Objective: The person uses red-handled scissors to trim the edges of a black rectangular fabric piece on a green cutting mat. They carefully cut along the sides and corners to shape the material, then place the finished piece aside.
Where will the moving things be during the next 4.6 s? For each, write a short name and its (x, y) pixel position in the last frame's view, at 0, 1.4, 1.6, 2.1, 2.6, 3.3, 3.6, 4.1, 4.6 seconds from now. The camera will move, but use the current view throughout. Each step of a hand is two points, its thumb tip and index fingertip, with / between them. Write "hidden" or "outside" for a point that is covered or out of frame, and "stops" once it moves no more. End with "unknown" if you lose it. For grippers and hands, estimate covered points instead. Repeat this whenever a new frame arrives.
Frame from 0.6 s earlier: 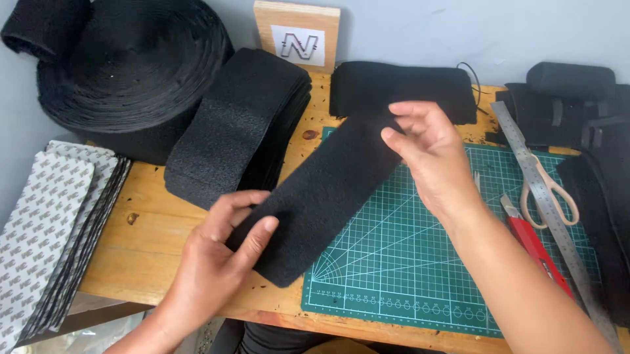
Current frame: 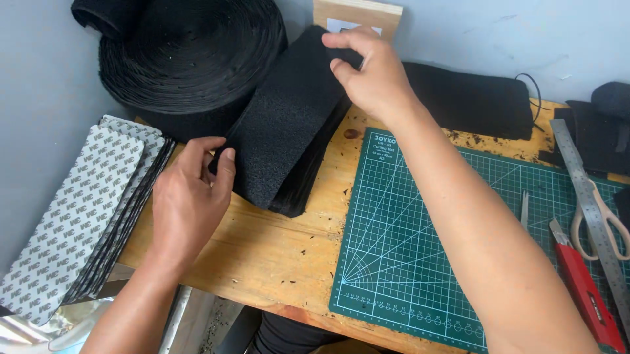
black rectangular fabric piece: (283, 118) (296, 118) stops
steel ruler: (597, 226) (597, 226) (597, 226) (621, 253) (607, 251) (605, 250) (603, 262) stops
left hand: (227, 154)/(221, 144) (389, 223)/(363, 231) (416, 229)/(391, 234) (443, 246)/(410, 247) (423, 217)/(398, 226) (417, 212)/(406, 217) (419, 221)/(408, 226) (419, 221)/(406, 227) (422, 222)/(405, 231)
right hand: (334, 60)/(322, 40) (621, 232)/(627, 223) (582, 280)/(604, 261) (586, 240)/(612, 221) (578, 220)/(600, 230) (585, 223)/(607, 221) outside outside outside

